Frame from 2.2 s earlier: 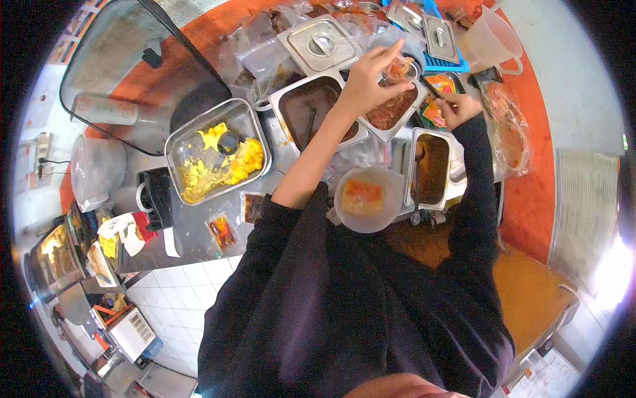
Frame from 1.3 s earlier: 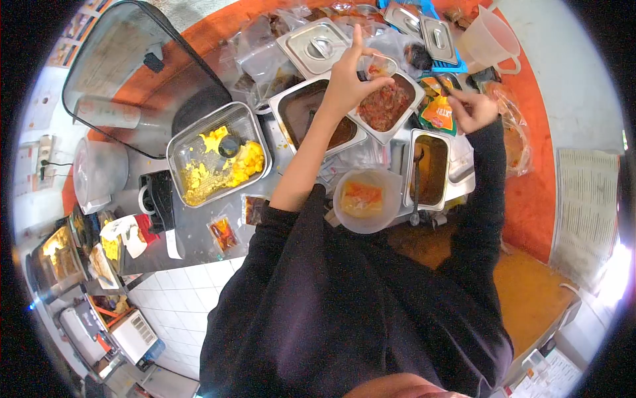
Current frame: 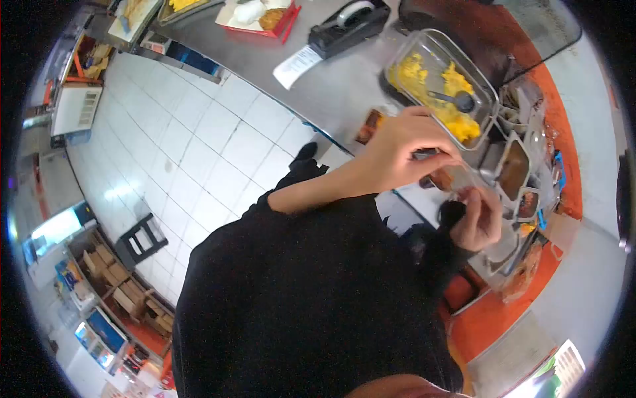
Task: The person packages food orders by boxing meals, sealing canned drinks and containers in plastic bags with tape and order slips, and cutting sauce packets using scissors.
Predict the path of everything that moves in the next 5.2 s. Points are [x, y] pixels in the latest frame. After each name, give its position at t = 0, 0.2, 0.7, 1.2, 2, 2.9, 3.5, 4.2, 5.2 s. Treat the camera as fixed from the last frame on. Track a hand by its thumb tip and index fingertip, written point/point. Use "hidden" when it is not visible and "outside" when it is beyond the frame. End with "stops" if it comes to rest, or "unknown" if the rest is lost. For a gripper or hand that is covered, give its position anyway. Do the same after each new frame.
small clear packet of red chili sauce: [443, 179] [342, 147] [280, 129] [235, 13] [238, 23] stops
red pen: [291, 25] [291, 25] [291, 25] [291, 25] [275, 68] [289, 83] [284, 89] [315, 17] [312, 27]
left hand: [454, 163]/[451, 160] [311, 130]/[309, 122] [255, 112]/[252, 107] [229, 4]/[227, 4] [215, 82]/[218, 77] [265, 78]/[274, 73] [265, 79]/[274, 75] outside [222, 3]/outside
right hand: [474, 193]/[475, 189] [336, 141]/[343, 134] [279, 115]/[273, 109] [304, 86]/[323, 73] [263, 66]/[271, 68] [293, 66]/[294, 65] [288, 72]/[288, 72] [300, 16]/[327, 6] [257, 8]/outside

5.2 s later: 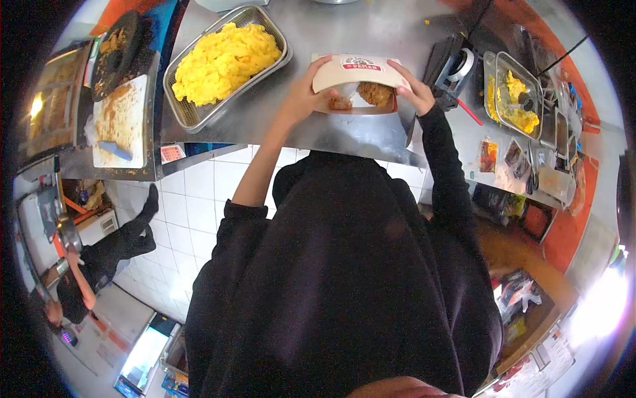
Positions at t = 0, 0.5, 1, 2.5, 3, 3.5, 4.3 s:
cream and red cardboard meal box: [358, 82] [357, 76] [362, 71] [368, 67] [367, 64] [367, 67] [364, 68]
white printed order slip: [416, 139] [416, 139] [416, 139] hidden hidden [427, 124] [366, 66]
left hand: [337, 86]/[331, 62] [329, 96]/[340, 78] [349, 102]/[356, 89] [363, 101]/[371, 85] [375, 91]/[379, 76] [428, 126]/[424, 100] [362, 79]/[375, 49]
right hand: [392, 88]/[390, 63] [394, 98]/[379, 78] [460, 94]/[457, 94] [397, 105]/[396, 98] [409, 95]/[420, 87] [441, 109]/[441, 114] [385, 60]/[407, 40]

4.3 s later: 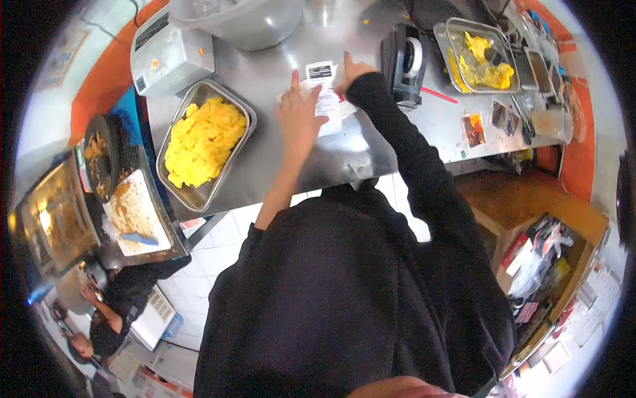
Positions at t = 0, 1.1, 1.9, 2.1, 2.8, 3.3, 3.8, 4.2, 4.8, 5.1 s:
cream and red cardboard meal box: [323, 101] [501, 299] [492, 301] [496, 306] stops
white printed order slip: [324, 98] [503, 299] [494, 304] stops
left hand: [323, 120]/[323, 87] [495, 309]/[514, 304] [494, 315]/[502, 306] [503, 321]/[503, 313] [495, 333]/[493, 330] [525, 312]/[532, 311] [535, 289]/[534, 284] [540, 272]/[544, 271] [532, 273]/[535, 271] [528, 302]/[530, 300]
right hand: [338, 88]/[350, 58] [450, 321]/[454, 321] [472, 348]/[474, 348] [473, 345]/[475, 346] [481, 344]/[478, 346] [483, 342]/[484, 344] [478, 341]/[479, 341] [473, 349]/[473, 349] [474, 343]/[472, 343] [474, 343]/[473, 346]

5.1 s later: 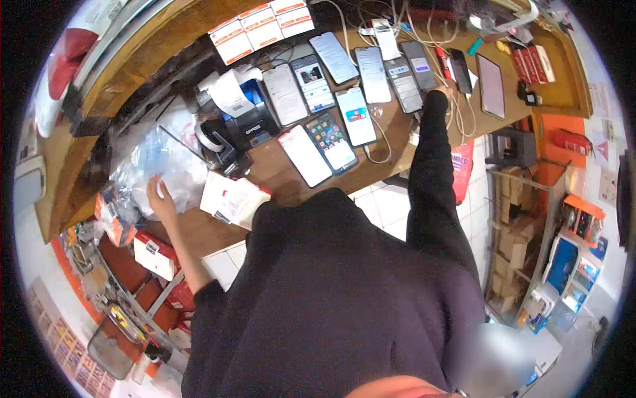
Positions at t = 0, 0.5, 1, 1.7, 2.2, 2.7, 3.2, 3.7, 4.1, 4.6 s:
clear plastic carrier bag: hidden hidden hidden hidden [121, 162] [142, 147] [132, 172] [187, 207] [356, 219] [353, 255]
left hand: [161, 183]/[159, 175] [171, 225]/[170, 219] [150, 168]/[146, 158] [151, 128]/[149, 125] [150, 144]/[142, 133] [123, 139]/[125, 131] [101, 156]/[98, 156] [195, 223]/[194, 218] [322, 258]/[332, 238] [339, 235]/[345, 218]
right hand: [427, 91]/[436, 89] [422, 75]/[424, 73] [426, 72]/[425, 62] [356, 126]/[358, 100] [353, 133]/[359, 113] [387, 166]/[397, 151] [371, 162]/[376, 150] [279, 217]/[261, 209] [360, 217]/[375, 188] [374, 265]/[389, 240]

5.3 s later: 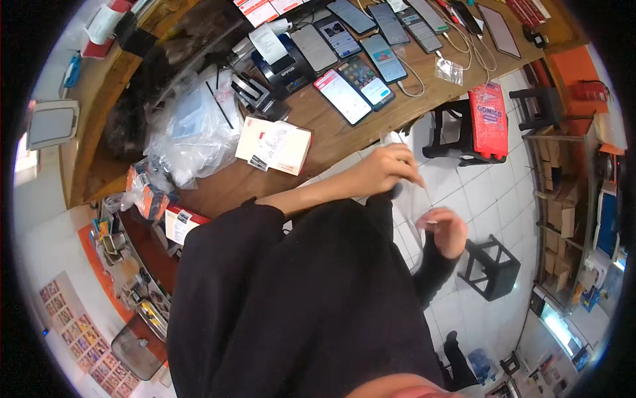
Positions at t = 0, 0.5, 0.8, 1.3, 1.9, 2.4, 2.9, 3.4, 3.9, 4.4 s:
clear plastic carrier bag: [410, 201] [493, 264] [543, 238] [537, 321] [575, 299] [585, 287] [599, 290] [603, 275] [599, 284] [597, 280]
left hand: [403, 177]/[419, 184] [504, 242]/[508, 243] [564, 215]/[554, 215] [538, 310]/[541, 319] [579, 291]/[578, 291] [586, 285]/[586, 283] [602, 280]/[599, 279] [606, 267]/[604, 269] [600, 279]/[600, 279] [602, 275]/[601, 275]
right hand: [439, 222]/[437, 200] [505, 255]/[502, 257] [510, 298]/[501, 298] [534, 330]/[534, 328] [578, 301]/[575, 297] [588, 287]/[586, 287] [600, 297]/[598, 295] [603, 281]/[603, 279] [599, 288]/[597, 287] [586, 279]/[587, 276]

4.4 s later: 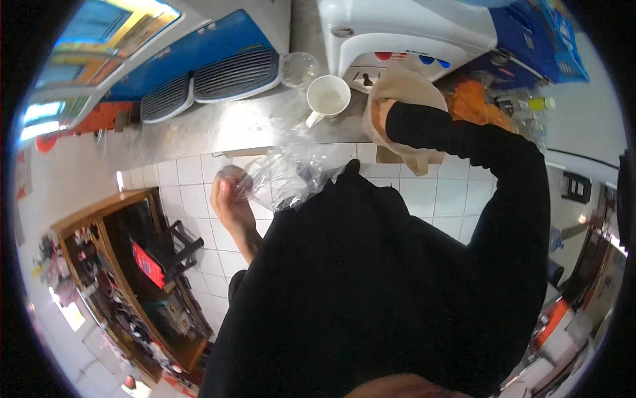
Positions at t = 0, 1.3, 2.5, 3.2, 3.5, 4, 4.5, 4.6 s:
clear plastic carrier bag: [289, 171] [239, 245] [161, 344] [166, 368] [163, 367] [166, 379] [176, 386] [178, 388]
silver drink can with white label: hidden [430, 169] [138, 325] [152, 359] [156, 362] [160, 373] [170, 381] [172, 382]
left hand: [221, 180]/[233, 180] [213, 259]/[207, 263] [160, 346]/[161, 344] [160, 366]/[162, 363] [159, 368]/[158, 365] [161, 378]/[165, 378] [169, 384]/[174, 385] [171, 384]/[176, 386]
right hand: [378, 130]/[373, 117] [472, 170]/[410, 107] [131, 325]/[139, 323] [148, 359]/[154, 360] [152, 362]/[155, 362] [159, 373]/[161, 372] [169, 379]/[170, 379] [171, 380]/[172, 380]

